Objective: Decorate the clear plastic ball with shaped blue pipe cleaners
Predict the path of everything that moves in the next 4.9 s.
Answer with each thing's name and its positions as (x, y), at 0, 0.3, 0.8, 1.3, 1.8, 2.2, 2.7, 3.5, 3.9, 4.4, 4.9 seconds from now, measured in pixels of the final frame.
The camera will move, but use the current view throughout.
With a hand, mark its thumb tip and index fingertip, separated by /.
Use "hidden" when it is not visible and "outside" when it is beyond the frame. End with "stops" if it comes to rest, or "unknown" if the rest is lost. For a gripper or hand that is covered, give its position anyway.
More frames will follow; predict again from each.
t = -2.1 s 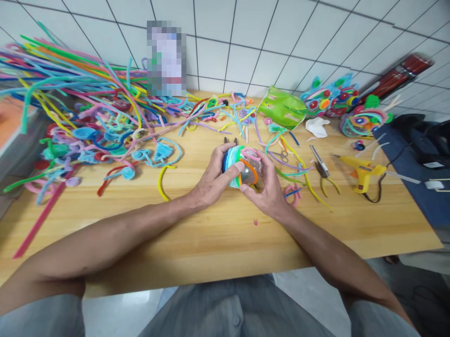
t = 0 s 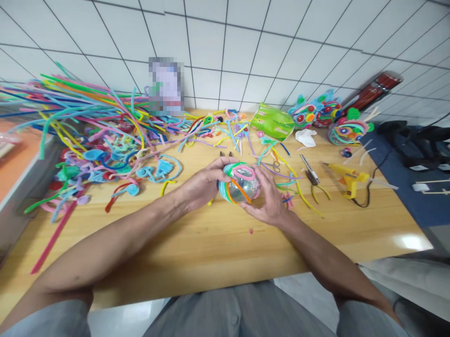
clear plastic ball wrapped with colorful pipe cleaners: (239, 183) (238, 184) (241, 184) (241, 179) (238, 176) (232, 175) (221, 167) (231, 175) stops
left hand: (233, 180)/(237, 164) (229, 174)/(235, 164) (235, 177)/(239, 163) (232, 167)/(231, 162) (224, 162)/(226, 167) (237, 193)/(232, 157) (223, 181)/(212, 150) (236, 192)/(228, 159) (237, 195)/(232, 160) (234, 188)/(220, 163) (236, 197)/(223, 162)
right hand: (239, 204)/(255, 169) (238, 204)/(252, 168) (241, 203)/(256, 167) (242, 198)/(256, 163) (240, 194)/(253, 162) (238, 196)/(249, 163) (241, 197)/(240, 180) (257, 175)/(256, 167) (235, 195)/(243, 165) (238, 192)/(251, 162) (242, 190)/(248, 163)

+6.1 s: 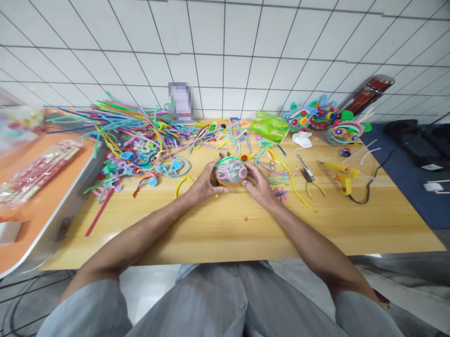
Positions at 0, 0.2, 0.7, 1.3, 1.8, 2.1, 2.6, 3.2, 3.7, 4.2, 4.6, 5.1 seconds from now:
left hand: (229, 191)/(222, 159) (228, 188)/(222, 163) (223, 186)/(220, 178) (228, 196)/(228, 193) (229, 202)/(230, 199) (231, 204)/(233, 201) (227, 199)/(232, 199) (228, 200)/(233, 200) (231, 186)/(226, 160) (233, 187)/(230, 161) (234, 191)/(225, 159) (232, 189)/(225, 159)
right hand: (242, 180)/(242, 162) (242, 178)/(242, 162) (247, 177)/(248, 163) (235, 197)/(229, 189) (233, 200)/(233, 204) (238, 201)/(240, 206) (282, 158)/(278, 163) (279, 157)/(282, 148) (248, 162)/(244, 161) (238, 165)/(235, 168) (246, 166)/(246, 160) (239, 184)/(243, 163)

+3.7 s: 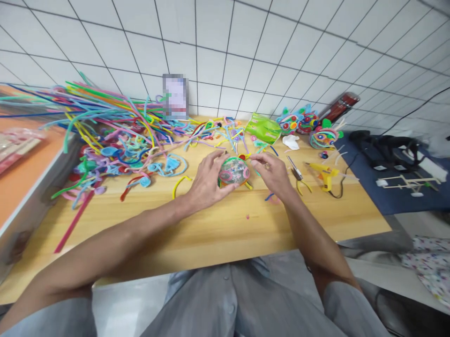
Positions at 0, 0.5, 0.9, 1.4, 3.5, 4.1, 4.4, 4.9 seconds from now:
left hand: (236, 186)/(233, 160) (236, 187)/(234, 160) (237, 191)/(228, 159) (235, 189)/(228, 159) (292, 253)/(282, 223) (212, 185)/(219, 183) (242, 226)/(245, 203) (200, 179)/(202, 181)
right hand: (253, 162)/(249, 161) (243, 165)/(239, 167) (251, 166)/(248, 160) (241, 184)/(243, 163) (243, 214)/(241, 201) (310, 157)/(309, 157) (250, 223)/(244, 223) (244, 205)/(247, 214)

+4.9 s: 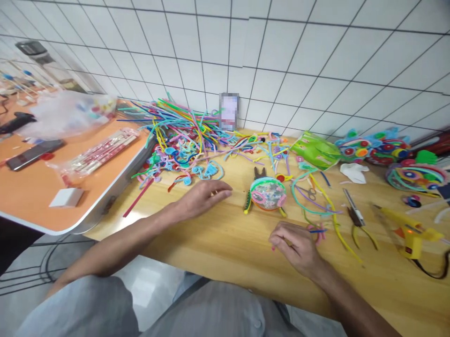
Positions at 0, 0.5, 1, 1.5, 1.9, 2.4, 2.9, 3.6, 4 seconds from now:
light blue pipe cleaner: hidden hidden hidden hidden hidden (221, 69) (275, 165) (282, 242) (271, 228)
left hand: (232, 192)/(233, 194) (184, 146)/(184, 149) (202, 139)/(199, 148) (219, 132)/(219, 135) (221, 130)/(222, 133) (207, 42)/(213, 54) (232, 107)/(242, 124) (264, 252)/(259, 251) (266, 243)/(256, 238)
right hand: (273, 234)/(274, 246) (268, 226)/(273, 239) (269, 224)/(272, 236) (267, 226)/(271, 239) (266, 227)/(271, 241) (268, 228)/(272, 239) (309, 234)/(300, 223) (282, 244)/(276, 243) (272, 230)/(267, 228)

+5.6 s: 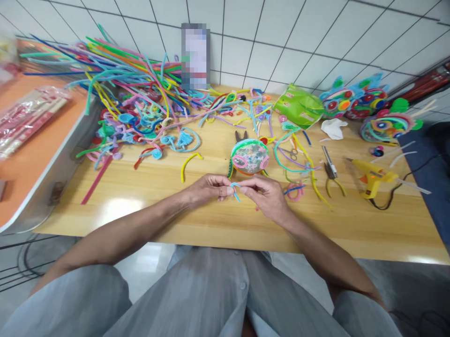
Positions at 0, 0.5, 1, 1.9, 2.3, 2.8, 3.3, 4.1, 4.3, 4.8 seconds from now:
left hand: (237, 191)/(232, 194) (237, 189)/(232, 191) (237, 193)/(233, 196) (236, 194)/(229, 197) (232, 187)/(230, 186) (232, 183)/(233, 181) (233, 186)/(226, 195) (237, 197)/(240, 190) (236, 196)/(239, 190) (237, 187)/(229, 185)
right hand: (239, 187)/(235, 187) (238, 187)/(234, 185) (237, 189)/(231, 188) (237, 190)/(232, 188) (241, 186)/(238, 185) (247, 183)/(242, 183) (244, 186)/(238, 187) (246, 187)/(239, 187) (246, 186)/(238, 185) (251, 182)/(244, 181)

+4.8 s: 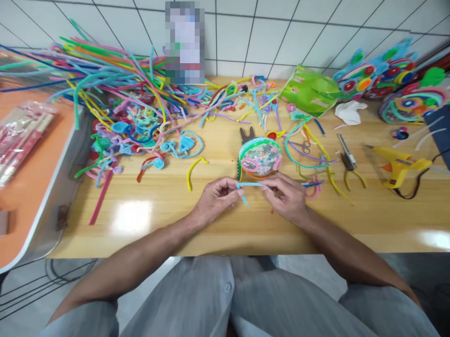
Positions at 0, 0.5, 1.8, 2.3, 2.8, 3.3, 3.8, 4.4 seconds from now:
light blue pipe cleaner: (245, 185) (248, 193) (247, 200) (247, 194) (246, 192) (243, 193) (257, 194) (289, 158)
left hand: (250, 196)/(240, 191) (252, 198)/(242, 200) (250, 199)/(242, 199) (253, 203)/(245, 197) (250, 201)/(241, 199) (252, 206)/(249, 193) (265, 216)/(263, 195) (295, 168)/(283, 178)
right hand: (263, 186)/(256, 186) (258, 194)/(248, 193) (253, 196)/(245, 198) (253, 194)/(249, 194) (258, 192)/(252, 193) (257, 195)/(250, 195) (283, 187)/(275, 189) (298, 153)/(291, 156)

